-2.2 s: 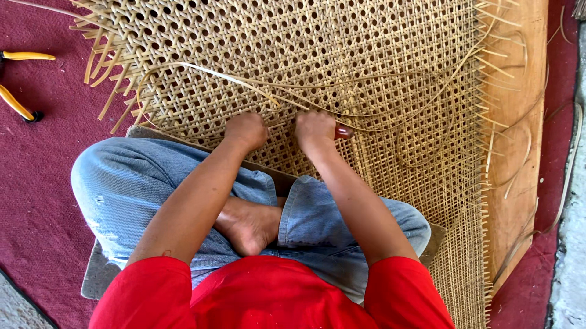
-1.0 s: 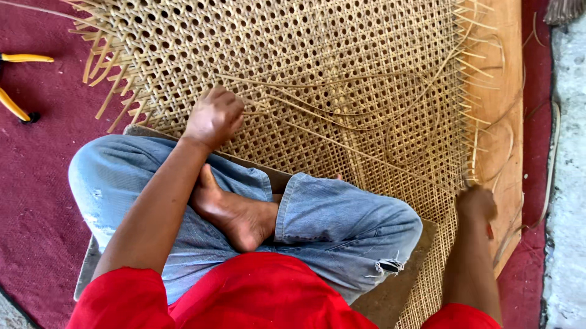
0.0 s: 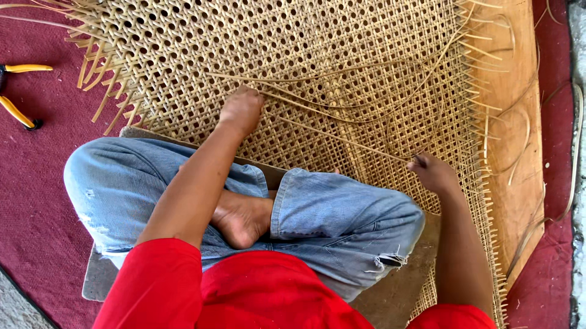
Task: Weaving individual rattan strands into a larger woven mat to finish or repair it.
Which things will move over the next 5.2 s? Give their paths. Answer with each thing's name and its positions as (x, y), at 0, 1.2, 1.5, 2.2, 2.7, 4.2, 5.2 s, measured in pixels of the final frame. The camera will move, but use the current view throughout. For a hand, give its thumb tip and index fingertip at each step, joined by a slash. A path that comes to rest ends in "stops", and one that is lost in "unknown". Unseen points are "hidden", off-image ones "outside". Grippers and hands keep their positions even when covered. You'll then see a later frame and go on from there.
awl with reddish-brown handle: (419, 161) (323, 129) (320, 125) (296, 120) (343, 138) (308, 124) (365, 135)
long rattan strand: (343, 140) (292, 125) (228, 78) (215, 79) (218, 77) (234, 85) (241, 84)
left hand: (254, 111)/(254, 111) (245, 133)/(240, 135) (273, 136)/(272, 134) (273, 128)/(267, 133) (274, 129)/(270, 131) (281, 131)/(270, 137) (285, 133)/(284, 135)
right hand: (403, 163)/(410, 168) (312, 134)/(315, 133) (306, 133)/(306, 133) (285, 123)/(293, 130) (306, 126)/(308, 125) (296, 131)/(309, 135) (319, 130)/(320, 129)

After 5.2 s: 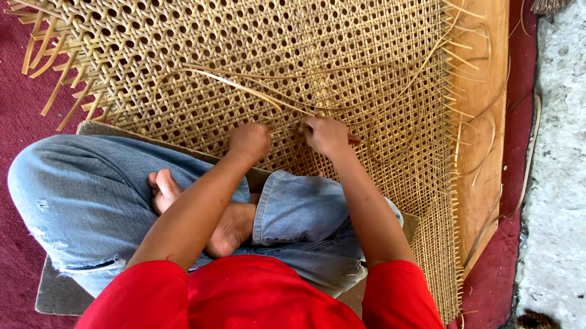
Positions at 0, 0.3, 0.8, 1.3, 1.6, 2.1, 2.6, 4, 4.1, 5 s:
awl with reddish-brown handle: (352, 140) (296, 126) (316, 133) (335, 140) (347, 145) hidden hidden (246, 114) (218, 110) (261, 106)
long rattan strand: (224, 81) (228, 75) (337, 142) (274, 117) (306, 130) (335, 142) (364, 165) stops
long rattan strand: (343, 68) (343, 68) (343, 68) (343, 68) (343, 68) (343, 68) (234, 92) outside outside outside
left hand: (268, 133)/(268, 135) (272, 135)/(271, 131) (243, 122)/(244, 118) (271, 119)/(270, 115) (278, 127)/(275, 123) (251, 145)/(255, 133) (232, 118)/(232, 118) (164, 111)/(166, 102) (195, 118)/(194, 106) (164, 73)/(161, 74)
right hand: (304, 132)/(305, 130) (298, 135)/(300, 131) (421, 166)/(426, 171) (300, 140)/(306, 133) (340, 152)/(339, 150) (396, 174)/(406, 170) (294, 165)/(302, 148) (229, 122)/(233, 126) (208, 116)/(210, 117) (204, 80)/(216, 83)

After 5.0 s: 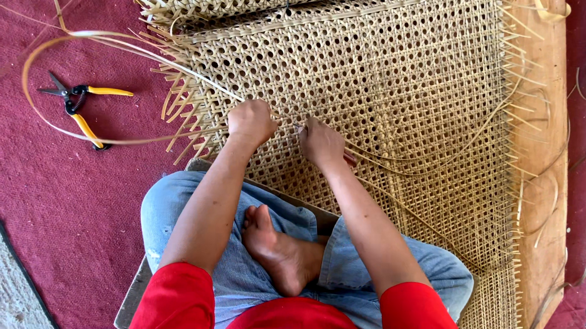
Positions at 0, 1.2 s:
awl with reddish-brown handle: (348, 159) (302, 122)
long rattan strand: (41, 48) (91, 55)

